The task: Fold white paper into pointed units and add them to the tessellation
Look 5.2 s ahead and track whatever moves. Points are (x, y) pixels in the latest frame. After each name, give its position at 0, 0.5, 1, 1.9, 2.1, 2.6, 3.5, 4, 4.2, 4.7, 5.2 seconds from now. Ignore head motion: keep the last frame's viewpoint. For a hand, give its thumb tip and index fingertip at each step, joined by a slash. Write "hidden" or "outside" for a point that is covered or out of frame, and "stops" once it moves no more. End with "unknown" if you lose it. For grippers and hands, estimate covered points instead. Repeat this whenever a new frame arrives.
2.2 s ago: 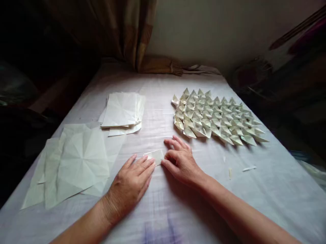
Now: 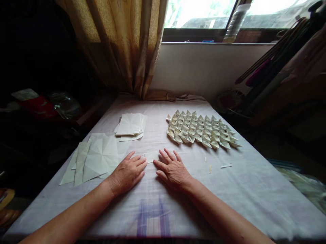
small folded white paper: (150, 157) (152, 155) (154, 162) (158, 154) (158, 153) stops
left hand: (145, 171)/(149, 165) (154, 157)/(153, 148) (146, 165)/(151, 167) (153, 159)/(156, 160) (152, 159)/(156, 159) (153, 159)/(155, 160) (153, 155)/(151, 160) (153, 155)/(151, 159) (153, 156)/(151, 160) (153, 156)/(151, 160) (153, 156)/(152, 156)
right hand: (156, 173)/(154, 162) (166, 164)/(163, 156) (168, 165)/(163, 163) (163, 160)/(160, 161) (165, 161)/(162, 163) (161, 160)/(161, 162) (165, 160)/(158, 157) (162, 160)/(156, 159) (162, 160)/(156, 159) (162, 160)/(156, 159) (160, 160)/(155, 157)

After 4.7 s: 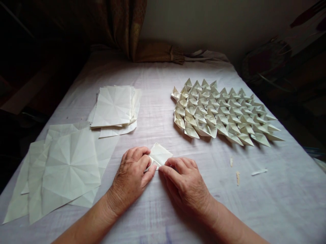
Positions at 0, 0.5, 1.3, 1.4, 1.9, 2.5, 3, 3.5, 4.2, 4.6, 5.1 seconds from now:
small folded white paper: (160, 156) (160, 155) (157, 159) (157, 159) (159, 158) (157, 166) (158, 169) (154, 166) stops
left hand: (153, 164)/(149, 171) (153, 163)/(152, 163) (141, 167)/(141, 170) (141, 168)/(140, 170) (155, 170)/(156, 168) (149, 177)/(153, 173) (150, 192)/(159, 180) stops
right hand: (167, 173)/(159, 170) (165, 173)/(156, 166) (163, 174)/(156, 168) (163, 174)/(156, 169) (168, 173)/(160, 168) (160, 180)/(155, 180) (166, 182)/(165, 184) (161, 167)/(163, 170) (161, 165)/(163, 168) (161, 165)/(162, 167) (165, 168)/(166, 163)

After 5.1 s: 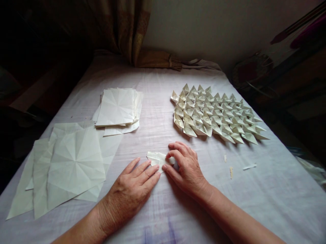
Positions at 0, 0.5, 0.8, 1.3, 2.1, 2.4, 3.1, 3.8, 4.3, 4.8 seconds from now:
small folded white paper: (157, 161) (159, 160) (159, 161) (158, 161) (164, 157) (163, 155) (161, 158) stops
left hand: (152, 184)/(162, 175) (153, 183)/(162, 174) (153, 183)/(162, 175) (159, 182)/(163, 174) (157, 164)/(160, 166) (166, 171)/(163, 165) (163, 169)/(162, 166) (162, 168)/(163, 155) (158, 163)/(158, 162) (154, 162)/(158, 162)
right hand: (166, 164)/(167, 159) (162, 167)/(167, 160) (169, 158)/(171, 155) (169, 158)/(168, 157) (174, 163)/(169, 162) (170, 167)/(167, 160) (172, 143)/(163, 138) (173, 156)/(165, 152) (174, 156)/(167, 154) (174, 156)/(168, 155)

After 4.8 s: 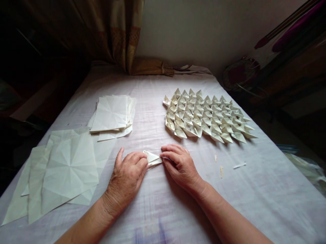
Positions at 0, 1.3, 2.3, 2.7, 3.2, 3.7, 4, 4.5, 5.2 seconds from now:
small folded white paper: (153, 159) (151, 161) (146, 162) (146, 162) (145, 160) (145, 162) (147, 162) (150, 164) (150, 157)
left hand: (146, 165)/(150, 165) (144, 164)/(148, 163) (140, 161)/(137, 166) (137, 160)/(136, 161) (140, 161)/(137, 162) (133, 163)/(133, 165) (136, 161)/(144, 148) (147, 160)/(150, 158) (148, 157)/(147, 156)
right hand: (165, 158)/(159, 157) (160, 162)/(157, 160) (157, 158)/(158, 162) (158, 157)/(157, 156) (146, 160)/(152, 160) (159, 156)/(161, 158) (158, 157)/(161, 159) (159, 157)/(160, 158) (159, 155)/(154, 158)

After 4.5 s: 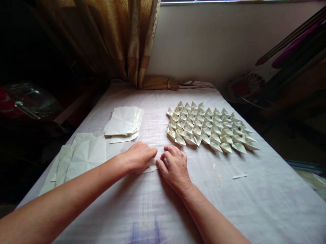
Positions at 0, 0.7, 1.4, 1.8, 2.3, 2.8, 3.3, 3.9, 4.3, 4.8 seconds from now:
small folded white paper: (151, 166) (151, 157) (144, 170) (145, 167) stops
left hand: (149, 161)/(151, 161) (149, 157)/(148, 157) (135, 177)/(140, 176) (136, 174)/(136, 176) (136, 170)/(133, 176) (136, 170)/(134, 175) (135, 170)/(137, 169) (138, 172)/(139, 171) (135, 172)/(138, 172) (139, 170)/(139, 169)
right hand: (160, 160)/(161, 161) (158, 157)/(155, 159) (151, 173)/(147, 173) (154, 165)/(155, 168) (154, 163)/(158, 168) (154, 163)/(158, 167) (155, 164)/(156, 162) (151, 168)/(154, 165) (158, 165)/(157, 165) (155, 169)/(153, 164)

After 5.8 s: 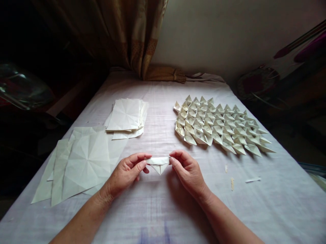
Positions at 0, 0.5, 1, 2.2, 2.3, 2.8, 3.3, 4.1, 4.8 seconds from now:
left hand: (150, 162)/(152, 157) (148, 163)/(151, 157) (148, 162)/(150, 156) (148, 161)/(146, 160) (148, 161)/(146, 160) (148, 164)/(148, 164) (150, 165)/(148, 168) (147, 163)/(146, 163) (146, 163)/(146, 164)
right hand: (170, 158)/(169, 158) (168, 162)/(165, 157) (165, 166)/(162, 160) (165, 166)/(159, 166) (165, 165)/(158, 165) (165, 163)/(159, 161) (166, 163)/(160, 161) (169, 156)/(163, 161) (163, 164)/(163, 170)

